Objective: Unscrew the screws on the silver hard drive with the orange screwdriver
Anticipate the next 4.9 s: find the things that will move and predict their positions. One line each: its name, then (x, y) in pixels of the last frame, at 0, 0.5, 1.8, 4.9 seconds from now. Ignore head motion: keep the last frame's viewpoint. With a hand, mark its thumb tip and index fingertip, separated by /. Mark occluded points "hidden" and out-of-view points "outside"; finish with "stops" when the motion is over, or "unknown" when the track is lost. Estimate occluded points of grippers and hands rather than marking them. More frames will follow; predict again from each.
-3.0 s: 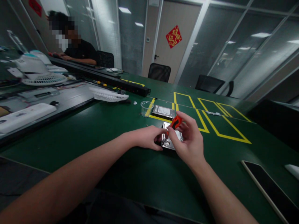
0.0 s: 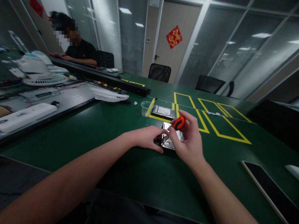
left hand: (162, 154)/(166, 140) (163, 153)/(169, 135) (166, 154)/(173, 132) (164, 153)/(170, 133)

